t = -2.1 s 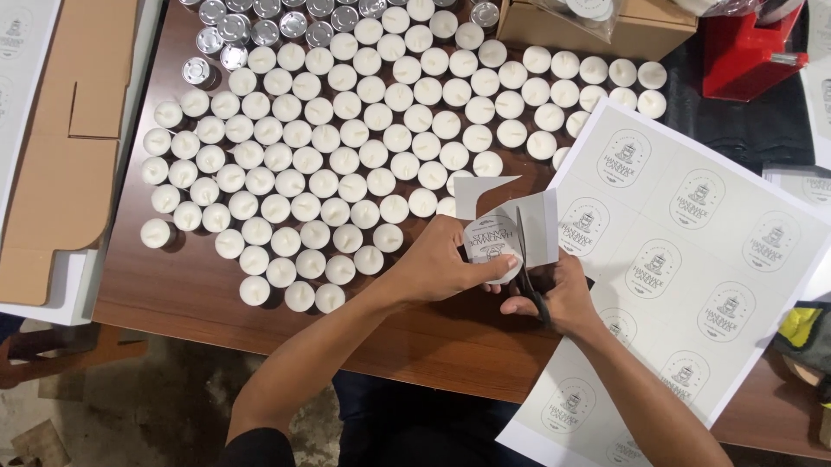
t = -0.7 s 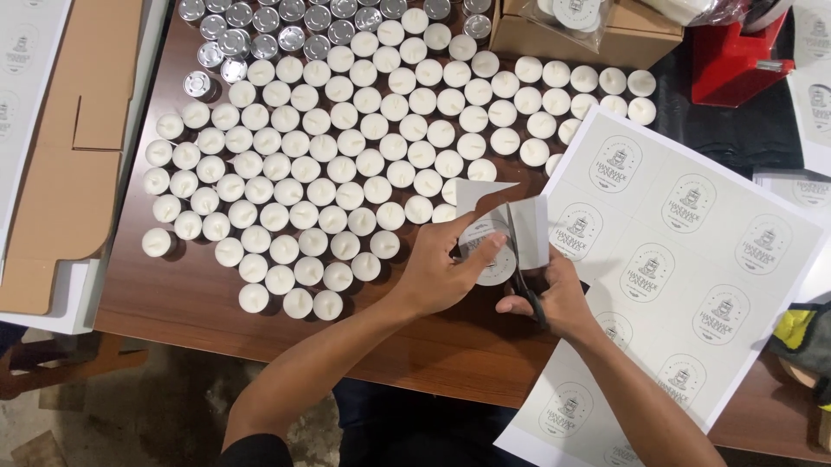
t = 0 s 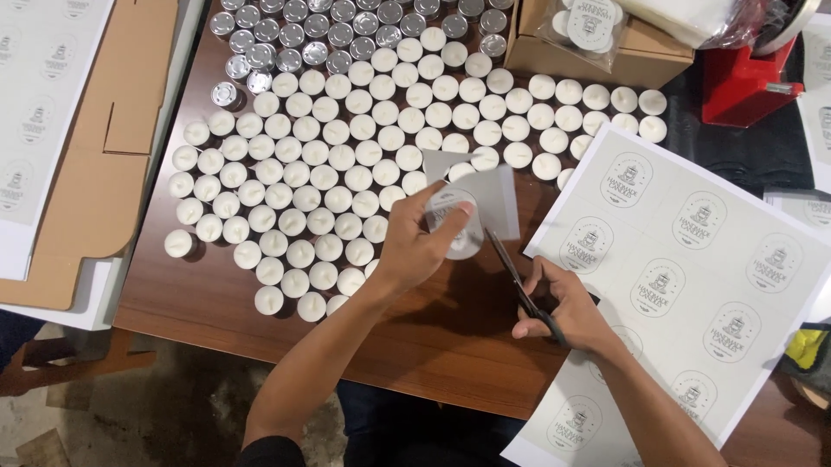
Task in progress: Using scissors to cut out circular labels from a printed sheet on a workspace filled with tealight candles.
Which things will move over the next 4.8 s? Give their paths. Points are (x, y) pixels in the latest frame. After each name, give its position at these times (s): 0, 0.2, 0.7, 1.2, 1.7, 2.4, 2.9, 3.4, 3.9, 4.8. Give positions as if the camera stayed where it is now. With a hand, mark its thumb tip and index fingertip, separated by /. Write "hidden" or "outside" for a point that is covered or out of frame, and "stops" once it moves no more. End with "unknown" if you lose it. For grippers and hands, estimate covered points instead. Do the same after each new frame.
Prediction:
oval printed label: (453, 223) (470, 239) (486, 258) (486, 264) (489, 268) (490, 270) (490, 271) (489, 274) (490, 278) (491, 267)
white paper offcut with oval hole: (483, 184) (502, 200) (510, 219) (514, 221) (516, 223) (519, 224) stops
left hand: (470, 213)/(478, 212) (488, 229)/(493, 233) (496, 247)/(505, 248) (504, 250)/(516, 252) (505, 259)/(508, 266) (506, 261)/(510, 268) (506, 261)/(510, 266) (509, 265)/(512, 270) (503, 272)/(507, 278) (509, 266)/(503, 275)
right hand: (506, 336)/(524, 300) (506, 335)/(523, 298) (510, 326)/(543, 276) (512, 334)/(547, 286) (513, 326)/(550, 284) (516, 335)/(547, 286) (514, 328)/(549, 284) (512, 334)/(542, 280) (511, 336)/(522, 270) (509, 329)/(525, 273)

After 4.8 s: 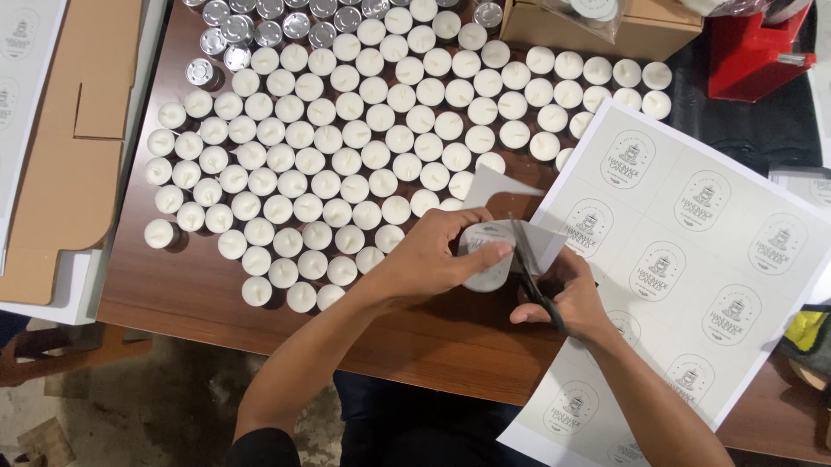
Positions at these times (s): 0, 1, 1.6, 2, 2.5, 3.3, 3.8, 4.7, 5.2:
oval printed label: (486, 257) (465, 223) (479, 244) (481, 244) (484, 250) (486, 254) stops
white paper offcut with oval hole: (519, 213) (503, 193) (513, 206) (514, 201) (512, 203) (509, 204) (510, 205) (512, 205) (503, 204)
left hand: (505, 256)/(499, 265) (487, 210)/(485, 212) (505, 243)/(504, 240) (508, 242)/(505, 240) (511, 247)/(508, 251) (510, 249)/(512, 251) (510, 250)/(510, 250) (500, 254)/(502, 256) (506, 255)/(508, 257)
right hand: (504, 318)/(521, 261) (520, 322)/(533, 284) (523, 316)/(553, 276) (523, 322)/(550, 278) (517, 323)/(548, 281) (513, 328)/(543, 285) (510, 323)/(543, 281) (503, 318)/(541, 277) (510, 319)/(545, 280)

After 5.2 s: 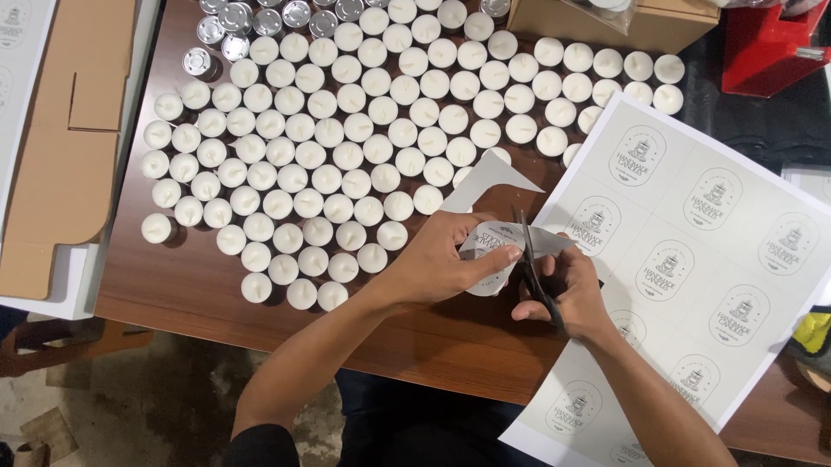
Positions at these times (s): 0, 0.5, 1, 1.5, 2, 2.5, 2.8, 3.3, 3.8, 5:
left hand: (512, 254)/(513, 256) (507, 258)/(508, 260) (502, 262)/(505, 266) (501, 265)/(499, 272) (503, 266)/(497, 274) (515, 236)/(517, 249) (514, 240)/(518, 250) (515, 243)/(520, 255) (512, 247)/(517, 260) (504, 256)/(506, 267)

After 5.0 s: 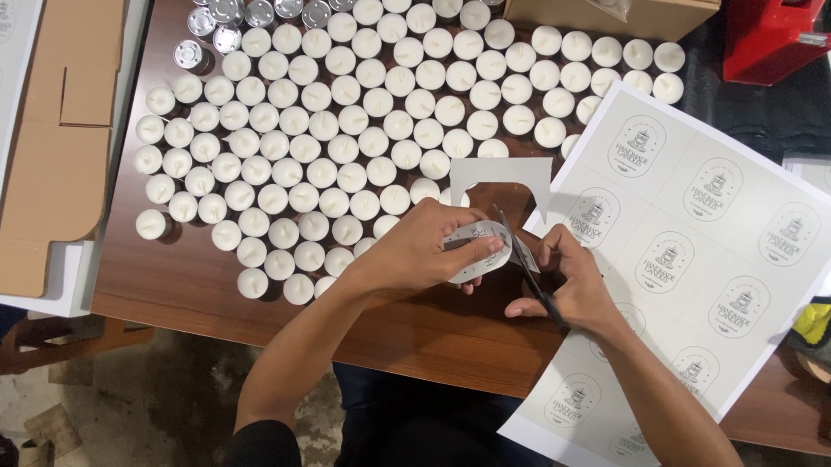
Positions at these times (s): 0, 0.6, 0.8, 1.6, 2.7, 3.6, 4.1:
black-handled scissors: (527, 272) (529, 271) (529, 270) (583, 240) (612, 295) (563, 282) (594, 327)
oval printed label: (476, 250) (476, 250) (475, 250) (478, 245) (501, 265) (523, 297) (523, 297)
white paper offcut with oval hole: (505, 193) (502, 194) (494, 202) (494, 214) (468, 226) (459, 244) (508, 233)
left hand: (500, 250)/(503, 262) (501, 248)/(499, 263) (501, 248)/(499, 266) (499, 245)/(503, 247) (512, 266)/(518, 245) (475, 222)/(463, 195) (482, 230)/(483, 220)
right hand: (504, 309)/(544, 265) (504, 306)/(543, 266) (509, 300)/(549, 266) (575, 257)/(589, 236) (569, 293)/(583, 268) (527, 292)/(536, 269) (508, 271)/(515, 223)

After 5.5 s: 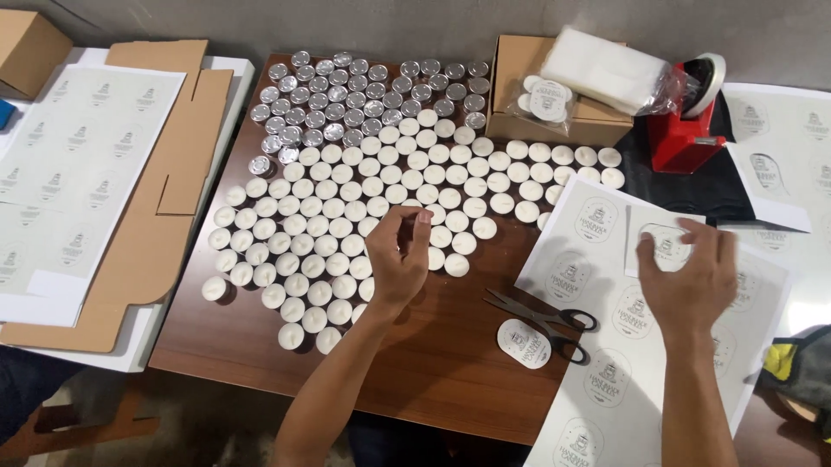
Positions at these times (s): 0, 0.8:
white paper offcut with oval hole: (662, 244) (675, 224)
large printed label sheet: (636, 322) (655, 312)
left hand: (425, 215)/(430, 222) (467, 268)/(482, 265)
right hand: (650, 235)/(679, 227) (613, 308)/(600, 277)

